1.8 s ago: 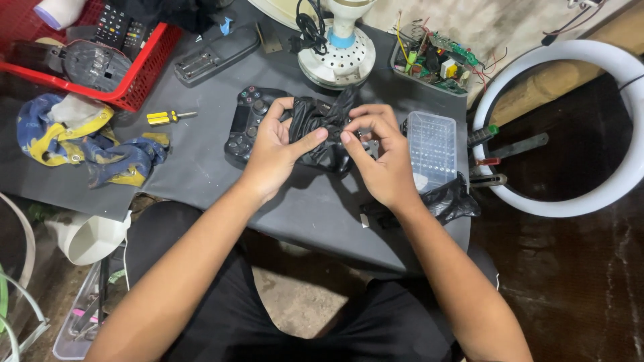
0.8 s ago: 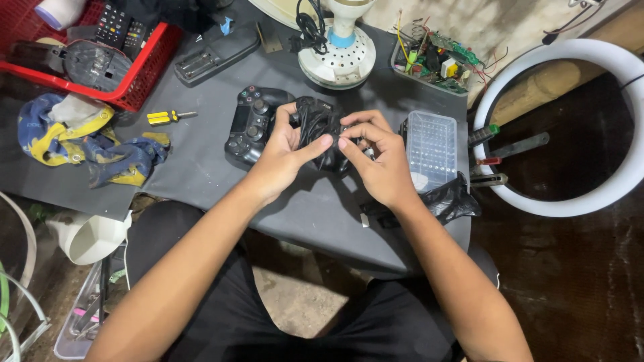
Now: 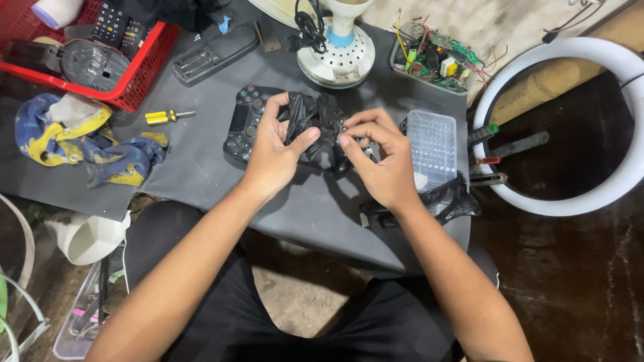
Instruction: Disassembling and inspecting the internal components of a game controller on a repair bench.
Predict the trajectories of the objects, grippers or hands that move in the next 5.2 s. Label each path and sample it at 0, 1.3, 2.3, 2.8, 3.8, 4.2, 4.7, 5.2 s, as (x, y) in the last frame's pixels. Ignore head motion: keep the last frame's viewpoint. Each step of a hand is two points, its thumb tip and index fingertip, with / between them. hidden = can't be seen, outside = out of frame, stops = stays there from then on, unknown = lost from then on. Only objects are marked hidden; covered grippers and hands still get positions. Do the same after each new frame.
left hand: (314, 130)/(303, 102) (307, 116)/(291, 94) (320, 136)/(308, 105) (320, 138)/(311, 103) (321, 139)/(309, 106) (315, 139)/(309, 109) (316, 133)/(311, 107) (322, 138)/(319, 111)
right hand: (341, 137)/(339, 141) (386, 111)/(384, 119) (395, 103)/(393, 109) (338, 140)/(343, 126) (351, 131)/(349, 130) (349, 133)/(351, 127) (336, 140)/(336, 147) (333, 143)/(332, 150)

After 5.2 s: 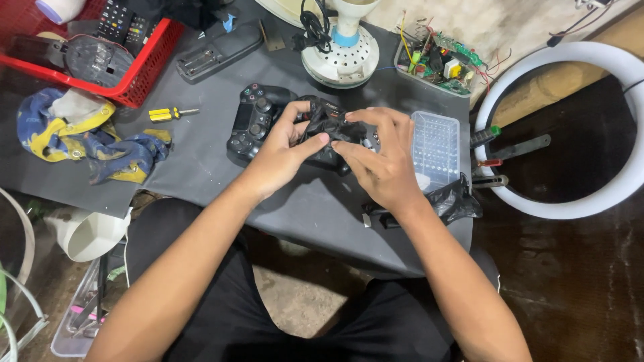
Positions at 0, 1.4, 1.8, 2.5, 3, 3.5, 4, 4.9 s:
right hand: (338, 143)/(337, 150) (344, 144)/(366, 124) (349, 143)/(352, 143) (353, 133)/(353, 131) (343, 146)/(346, 136) (341, 145)/(343, 137) (347, 137)/(343, 139) (346, 141)/(345, 145)

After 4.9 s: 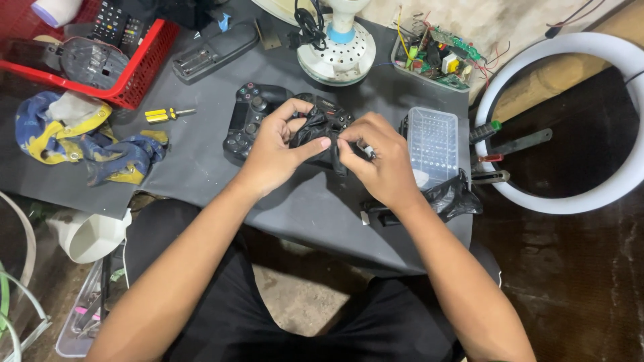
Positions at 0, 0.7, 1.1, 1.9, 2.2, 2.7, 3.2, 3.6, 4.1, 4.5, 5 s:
black disposable glove: (318, 131) (312, 128) (316, 129) (310, 126) (310, 127) (313, 128) (311, 125) (314, 126) (312, 124) (316, 127) (305, 121)
left hand: (328, 142)/(323, 114) (323, 132)/(313, 104) (321, 131)/(316, 106) (323, 139)/(311, 102) (314, 138)/(307, 102) (305, 144)/(309, 100) (315, 140)/(307, 96) (312, 142)/(308, 98) (319, 142)/(306, 96) (316, 149)/(306, 101) (310, 138)/(282, 91)
right hand: (340, 139)/(339, 143) (344, 134)/(346, 129) (341, 141)/(340, 139) (342, 138)/(340, 138) (338, 139)/(338, 139) (331, 146)/(335, 137) (334, 145)/(330, 136) (336, 145)/(335, 133) (331, 149)/(327, 130) (334, 147)/(331, 142) (338, 143)/(334, 139)

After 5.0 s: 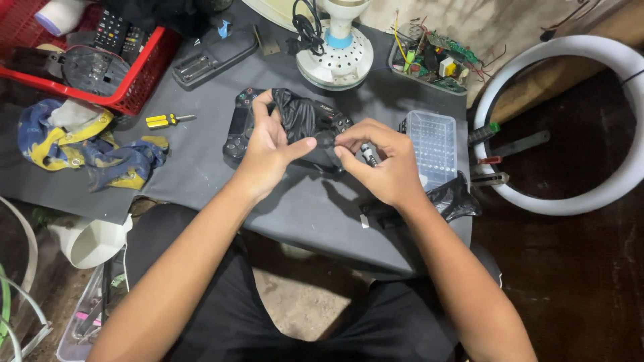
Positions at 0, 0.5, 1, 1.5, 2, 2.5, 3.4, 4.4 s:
black disposable glove: (306, 124) (303, 122) (307, 127) (306, 126) (310, 126) (316, 133) (311, 129) (301, 123)
left hand: (310, 140)/(283, 94) (307, 144)/(286, 98) (309, 140)/(286, 93) (305, 139)/(284, 95) (320, 148)/(292, 100) (319, 157)/(306, 110) (304, 153)/(293, 107) (301, 144)/(280, 96)
right hand: (338, 146)/(335, 141) (334, 148)/(331, 151) (346, 139)/(344, 133) (355, 130)/(346, 128) (337, 150)/(335, 141) (332, 151)/(326, 150) (335, 153)/(338, 141) (340, 142)/(338, 138)

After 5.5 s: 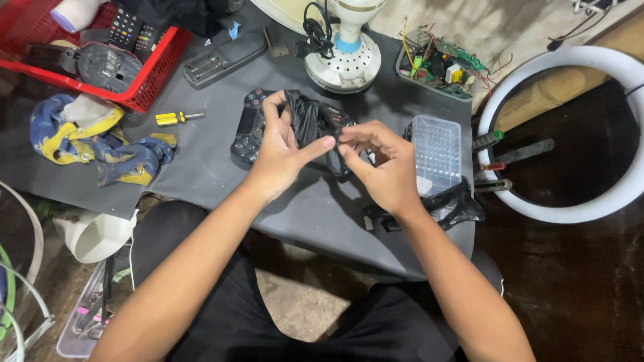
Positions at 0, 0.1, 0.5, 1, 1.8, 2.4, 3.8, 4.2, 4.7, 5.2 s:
black disposable glove: (310, 124) (310, 124) (313, 122) (292, 116) (331, 154) (332, 157) (335, 163) (339, 157) (339, 140) (330, 143)
left hand: (328, 143)/(294, 96) (324, 143)/(293, 98) (326, 143)/(301, 100) (299, 114)/(268, 88) (334, 140)/(338, 140) (329, 135)/(334, 141) (330, 142)/(334, 144) (339, 151)/(336, 141) (324, 144)/(338, 131) (320, 128)/(325, 112)
right hand: (341, 146)/(342, 131) (346, 144)/(342, 133) (340, 153)/(337, 138) (344, 146)/(345, 143) (338, 151)/(342, 145) (342, 144)/(339, 145) (350, 145)/(351, 145) (364, 129)/(364, 131) (398, 107)/(399, 107) (369, 134)/(385, 101)

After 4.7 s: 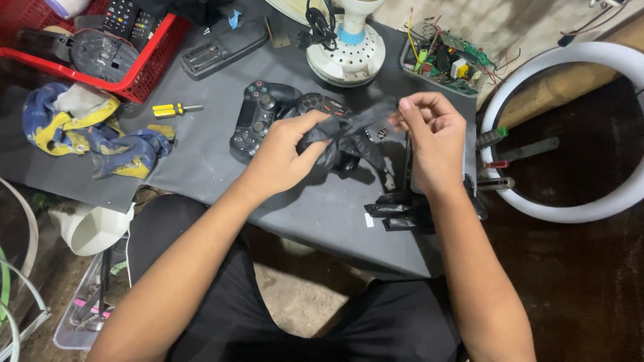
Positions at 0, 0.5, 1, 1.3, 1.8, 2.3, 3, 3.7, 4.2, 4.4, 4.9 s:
black disposable glove: (342, 136) (333, 139) (351, 133) (353, 129) (350, 124) (336, 120) (335, 130) (336, 126) (331, 124) (333, 125) (334, 118)
left hand: (326, 140)/(341, 126) (322, 123)/(328, 107) (326, 124)/(304, 122) (350, 174)/(325, 157) (327, 133)/(324, 135) (315, 117)/(309, 119) (334, 133)/(327, 134) (329, 126)/(322, 138) (309, 125)/(311, 138) (311, 125)/(313, 138) (331, 137)/(320, 127)
right hand: (403, 102)/(404, 103) (373, 130)/(390, 96) (391, 113)/(398, 96) (395, 110)/(401, 102) (400, 110)/(408, 104) (361, 130)/(373, 118) (355, 132)/(355, 134) (345, 138)/(344, 143) (347, 136)/(347, 142) (346, 138)/(345, 143) (339, 142)/(339, 147)

